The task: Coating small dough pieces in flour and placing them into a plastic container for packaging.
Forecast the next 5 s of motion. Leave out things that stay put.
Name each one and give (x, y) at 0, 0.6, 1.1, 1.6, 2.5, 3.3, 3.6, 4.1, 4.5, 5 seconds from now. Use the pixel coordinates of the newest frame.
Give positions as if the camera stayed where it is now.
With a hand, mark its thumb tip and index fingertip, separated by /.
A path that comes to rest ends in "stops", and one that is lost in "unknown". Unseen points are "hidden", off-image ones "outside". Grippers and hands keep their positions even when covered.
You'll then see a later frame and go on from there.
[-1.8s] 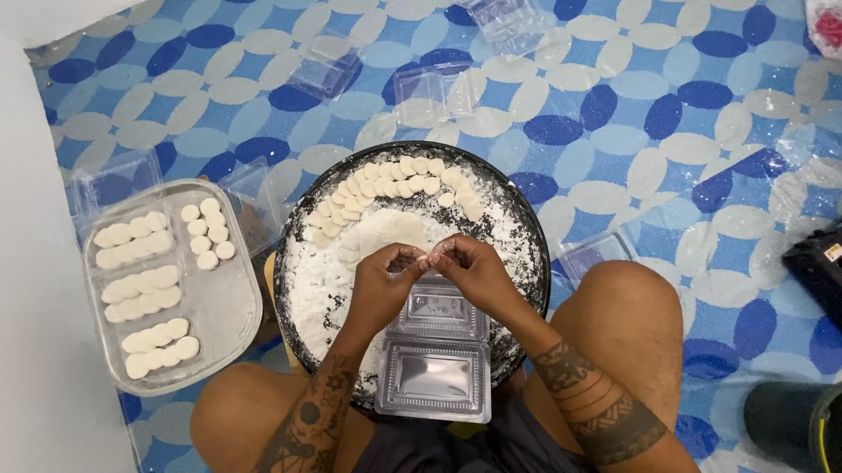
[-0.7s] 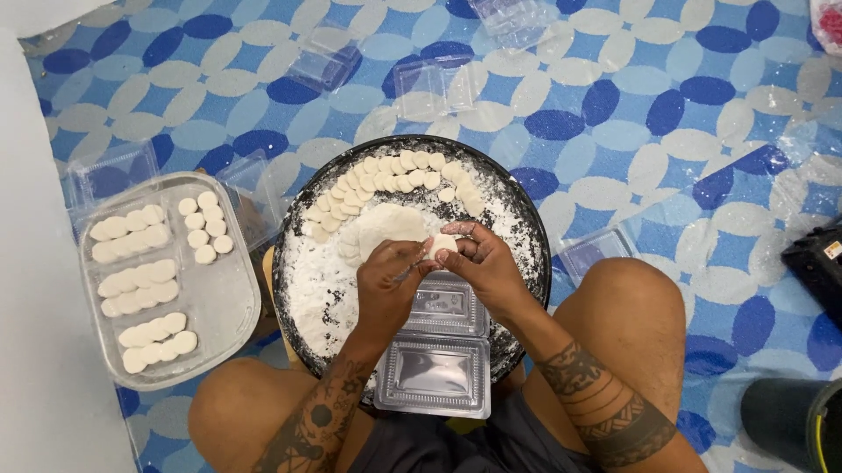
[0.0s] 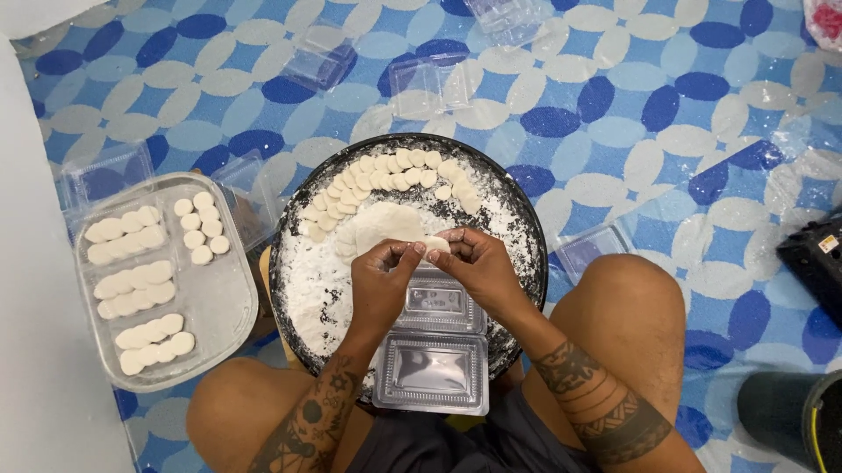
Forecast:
small white dough disc: (434, 246) (438, 256) (447, 279) (442, 281) (416, 252) (428, 244) (433, 244) (425, 246) stops
left hand: (421, 248)/(421, 253) (437, 258)/(434, 261) (441, 286)/(442, 284) (432, 285)/(435, 292) (415, 264)/(411, 246) (427, 269)/(419, 233) (430, 270)/(427, 232) (416, 255)/(417, 242) (421, 260)/(424, 251) (416, 255)/(415, 244)
right hand: (428, 254)/(431, 238) (439, 255)/(437, 244) (448, 289)/(452, 270) (447, 290)/(443, 263) (420, 253)/(416, 238) (425, 246)/(430, 222) (428, 244)/(434, 220) (422, 250)/(425, 237) stops

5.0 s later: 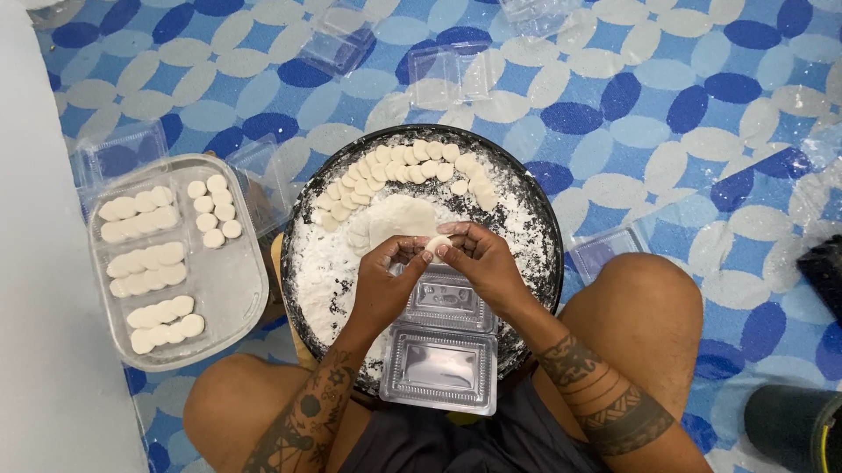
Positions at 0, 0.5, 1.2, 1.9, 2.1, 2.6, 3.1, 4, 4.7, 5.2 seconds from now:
left hand: (430, 254)/(430, 243) (440, 266)/(437, 257) (444, 268)/(445, 253) (436, 267)/(438, 243) (434, 262)/(436, 242) (436, 261)/(439, 243) (442, 272)/(442, 245) (436, 268)/(439, 241) (428, 260)/(430, 238) (431, 258)/(434, 247)

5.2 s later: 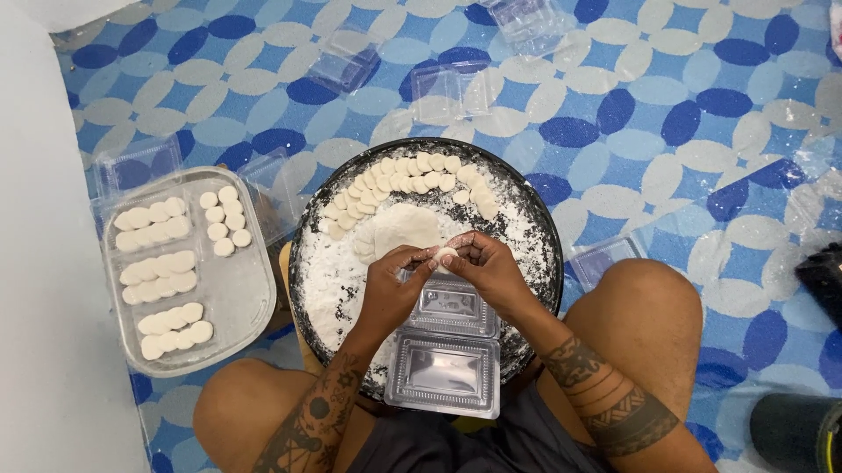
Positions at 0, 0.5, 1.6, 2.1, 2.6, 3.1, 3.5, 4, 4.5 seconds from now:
left hand: (435, 262)/(438, 252) (434, 261)/(433, 256) (439, 268)/(438, 244) (436, 261)/(429, 257) (437, 261)/(433, 259) (436, 260)/(432, 255) (427, 253)/(421, 239) (428, 252)/(427, 239) (432, 257)/(433, 260)

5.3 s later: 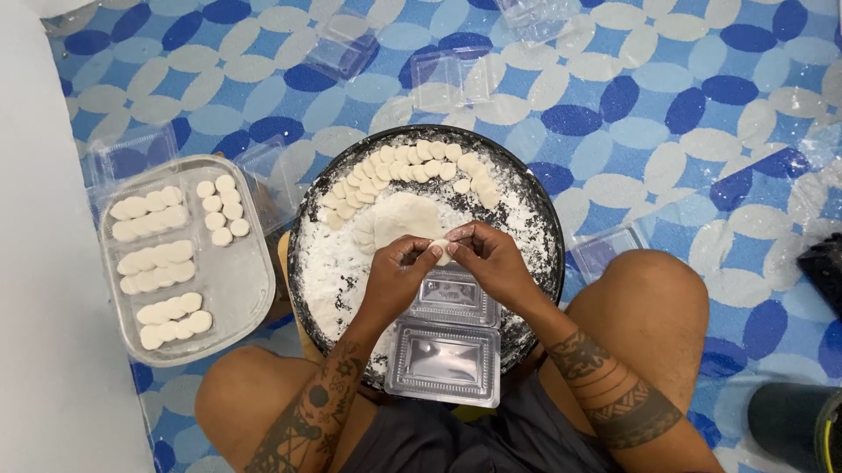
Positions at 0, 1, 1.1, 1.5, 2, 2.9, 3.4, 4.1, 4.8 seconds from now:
left hand: (439, 252)/(440, 255) (437, 249)/(442, 258) (437, 248)/(442, 257) (433, 243)/(441, 242) (439, 250)/(438, 244) (444, 253)/(439, 247) (445, 249)/(443, 245) (436, 250)/(428, 241) (443, 254)/(433, 230)

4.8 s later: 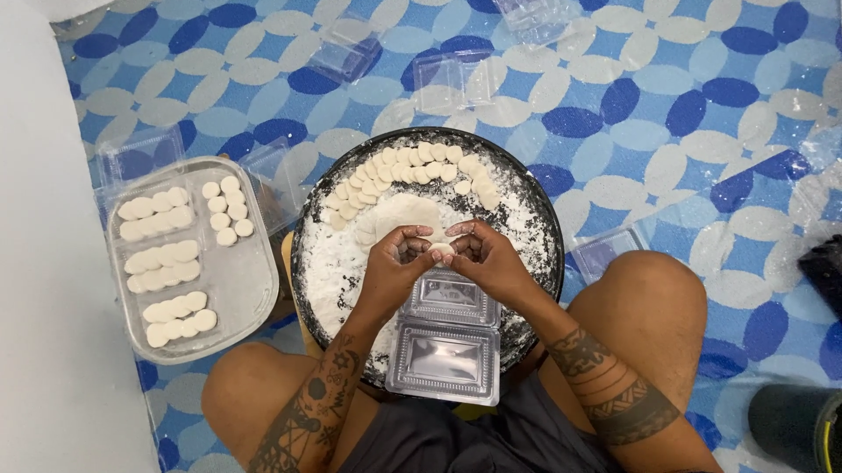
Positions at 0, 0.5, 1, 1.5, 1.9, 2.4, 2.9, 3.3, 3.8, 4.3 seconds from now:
small white dough disc: (441, 251) (439, 257) (425, 278) (422, 283) stops
bunch of overlapping dough discs: (482, 181) (482, 181) (482, 181) (482, 181) (482, 181) (482, 181) (482, 181) (479, 188) (475, 189) (440, 232)
left hand: (442, 255)/(432, 231) (438, 257)/(437, 252) (421, 277)/(416, 271) (414, 288)/(414, 288) (413, 291)/(411, 289) (418, 275)/(411, 269) (419, 267)/(413, 259) (423, 263)/(416, 256) (424, 257)/(417, 249) (440, 257)/(438, 220)
right hand: (447, 261)/(450, 234) (444, 258)/(442, 247) (435, 286)/(436, 277) (431, 293)/(432, 287) (435, 294)/(433, 286) (458, 234)/(459, 223) (493, 216)/(504, 192) (489, 217)/(492, 198) (481, 216)/(486, 206) (449, 247)/(444, 219)

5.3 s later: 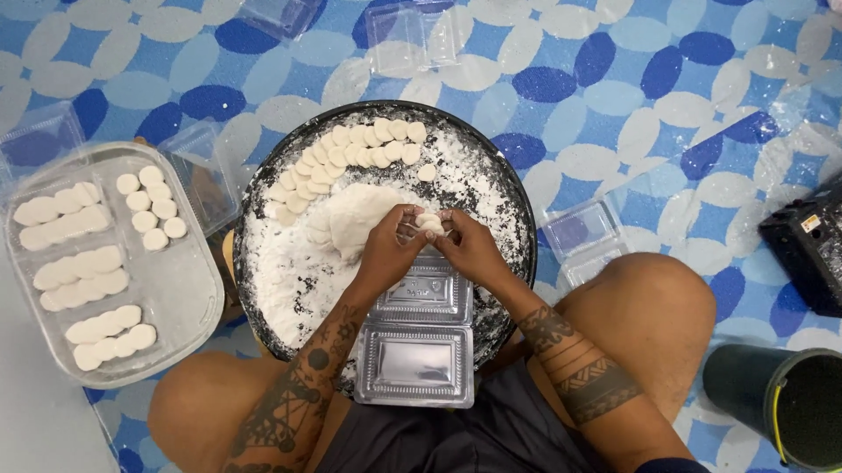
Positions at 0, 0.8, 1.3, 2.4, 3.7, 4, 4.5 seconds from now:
bunch of overlapping dough discs: (429, 223) (422, 222) (419, 219) (416, 245) (401, 243) (401, 244) (393, 232)
left hand: (429, 238)/(422, 215) (408, 220)/(418, 217) (412, 233)/(406, 216) (408, 258)/(393, 218) (402, 245)/(394, 248) (407, 243)/(404, 245) (387, 234)/(382, 227)
right hand: (430, 238)/(437, 223) (421, 222)/(428, 224) (421, 215)/(421, 218) (437, 259)/(434, 231) (404, 254)/(398, 243) (407, 237)/(403, 237) (411, 244)/(397, 240)

